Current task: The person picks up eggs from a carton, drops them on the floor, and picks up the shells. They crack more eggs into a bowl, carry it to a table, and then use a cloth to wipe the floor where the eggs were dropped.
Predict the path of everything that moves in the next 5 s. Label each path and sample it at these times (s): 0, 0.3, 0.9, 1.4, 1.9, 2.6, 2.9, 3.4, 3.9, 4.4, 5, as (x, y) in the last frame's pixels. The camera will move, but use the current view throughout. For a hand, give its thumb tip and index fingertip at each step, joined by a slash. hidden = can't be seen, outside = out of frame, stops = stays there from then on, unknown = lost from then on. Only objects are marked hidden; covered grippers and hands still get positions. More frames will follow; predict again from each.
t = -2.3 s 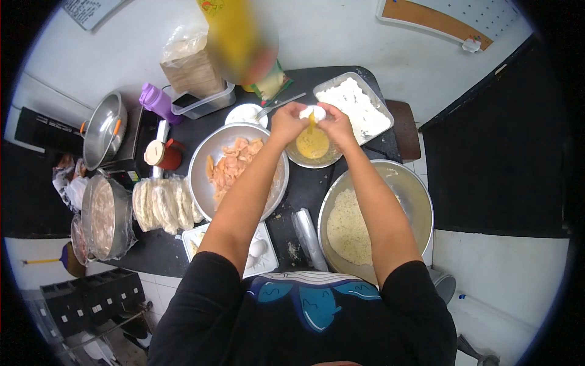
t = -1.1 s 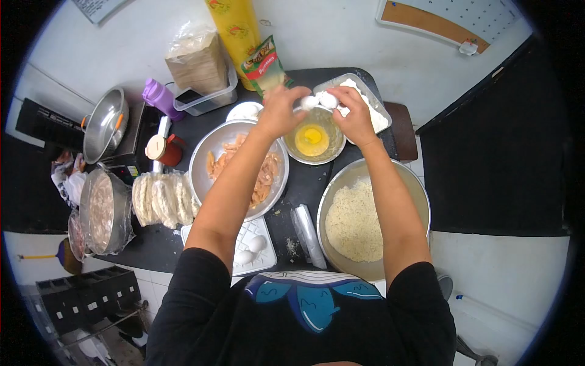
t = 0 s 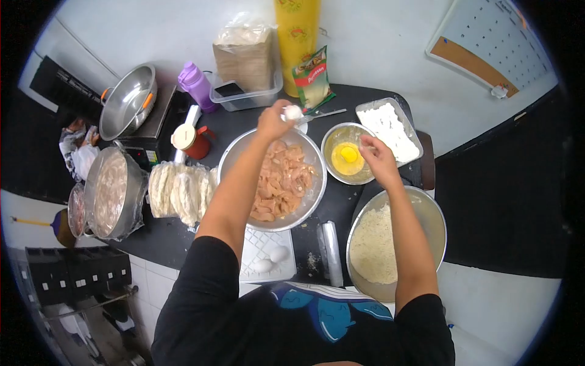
small steel bowl: (350, 153) (350, 153) (350, 153) (350, 153) (353, 152) (442, 181) (467, 288) outside outside hidden hidden
cracked white eggshell: (292, 113) (286, 116) (292, 124) (300, 126) (300, 126) hidden hidden hidden hidden hidden hidden
left hand: (295, 123)/(289, 106) (289, 124)/(283, 109) (308, 136)/(303, 121) (348, 185)/(342, 186) (345, 171)/(344, 162) (426, 187)/(426, 185) (463, 292)/(463, 288) outside outside outside unknown
right hand: (361, 149)/(363, 138) (412, 197)/(414, 187) (460, 321)/(464, 316) (434, 357)/(436, 354) (421, 363)/(422, 360) outside outside outside unknown

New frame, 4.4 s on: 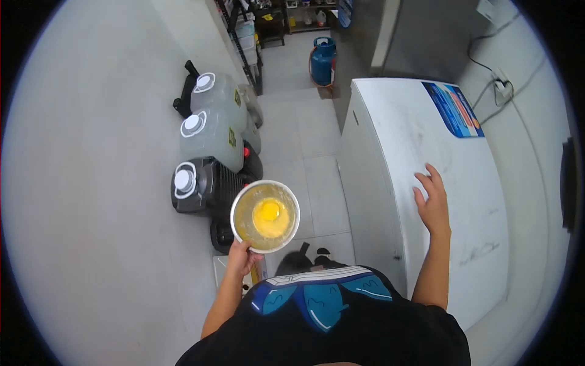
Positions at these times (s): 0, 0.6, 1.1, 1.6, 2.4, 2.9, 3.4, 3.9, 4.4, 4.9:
small steel bowl: (265, 216) (251, 82) (255, 33) (269, 12) (289, 5) (300, 1) outside outside (388, 5) (408, 12)
left hand: (251, 242)/(250, 230) (237, 92)/(238, 92) (245, 37)/(245, 39) (259, 12)/(260, 14) (281, 6)/(283, 7) (293, 1)/(295, 1) outside outside (382, 1)/(384, 3) (403, 8)/(404, 10)
right hand: (419, 191)/(419, 176) (326, 52)/(323, 46) (299, 15)/(297, 12) (305, 4)/(305, 2) (319, 3)/(321, 2) outside outside outside outside (415, 6)/(416, 6)

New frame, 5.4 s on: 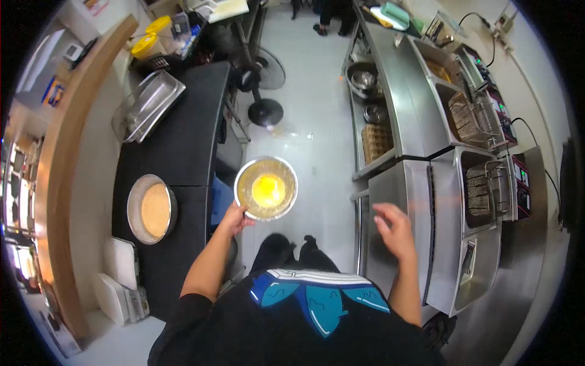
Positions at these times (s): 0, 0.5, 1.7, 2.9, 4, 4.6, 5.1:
small steel bowl: (266, 188) (279, 153) (292, 148) stops
left hand: (249, 206)/(248, 195) (261, 152)/(263, 146) (283, 144)/(281, 140) (265, 130)/(264, 122) stops
right hand: (379, 219)/(378, 207) (339, 150)/(337, 144) (301, 126)/(300, 125) (274, 131)/(275, 125) (271, 128)/(270, 125) (269, 130)/(269, 128) (268, 122)/(267, 120)

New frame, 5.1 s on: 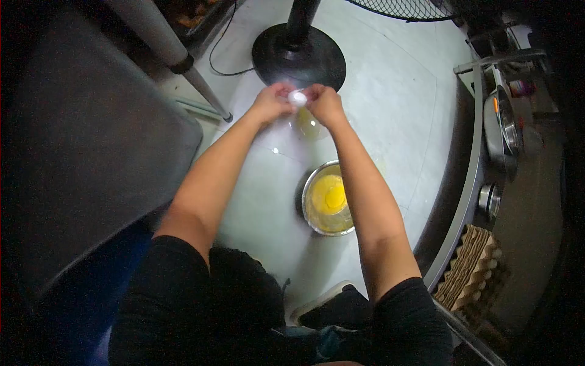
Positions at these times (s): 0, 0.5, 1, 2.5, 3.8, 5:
small steel bowl: (332, 198) (332, 198) (332, 198) (343, 204) hidden hidden
broken white egg: (298, 98) (327, 76) (374, 133) (371, 216) hidden hidden
left hand: (293, 110)/(293, 91) (323, 91)/(321, 62) (368, 151)/(373, 116) (351, 215)/(364, 205) unknown
right hand: (307, 102)/(306, 93) (344, 84)/(338, 70) (391, 146)/(389, 128) (363, 214)/(365, 215) unknown

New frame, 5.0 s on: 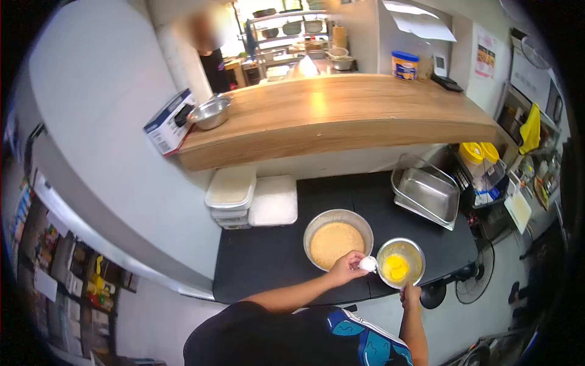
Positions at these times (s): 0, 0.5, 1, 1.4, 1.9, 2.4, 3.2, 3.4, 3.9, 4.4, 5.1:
small steel bowl: (400, 263) (404, 222) stops
broken white egg: (367, 264) (396, 261) (427, 282) (457, 301) (493, 276) (532, 276) hidden hidden hidden hidden hidden
left hand: (367, 273)/(366, 259) (390, 267)/(394, 254) (421, 287)/(426, 276) (453, 307)/(455, 296) (490, 281)/(492, 272) (531, 279)/(532, 273) unknown
right hand: (408, 280)/(404, 287) (406, 337)/(406, 339) outside outside outside unknown

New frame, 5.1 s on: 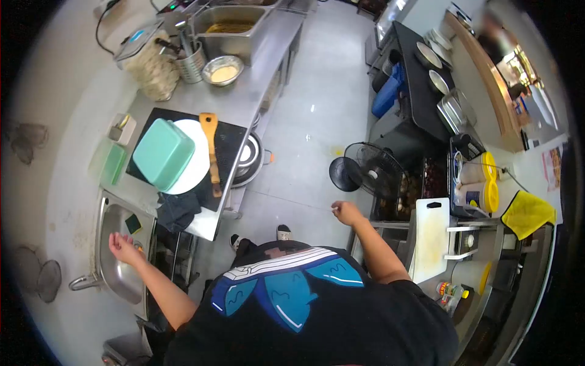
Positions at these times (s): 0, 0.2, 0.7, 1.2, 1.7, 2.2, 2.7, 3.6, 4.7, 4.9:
black pedestal fan: (370, 171) (370, 171) (370, 171) (370, 171) (372, 165) (374, 162) (382, 155) hidden hidden hidden
left hand: (116, 234)/(112, 234) (131, 203)/(126, 202) (179, 160)/(172, 155) (243, 104)/(242, 96) (332, 83)/(335, 78) (322, 59)/(325, 56) (330, 28)/(333, 27) (327, 26)/(324, 26) outside outside
right hand: (333, 211)/(333, 206) (354, 229)/(354, 226) (362, 224)/(362, 223) (354, 189)/(355, 190) (376, 156)/(377, 156) (372, 128)/(371, 126) (371, 108)/(372, 112) (401, 32)/(400, 34) outside outside

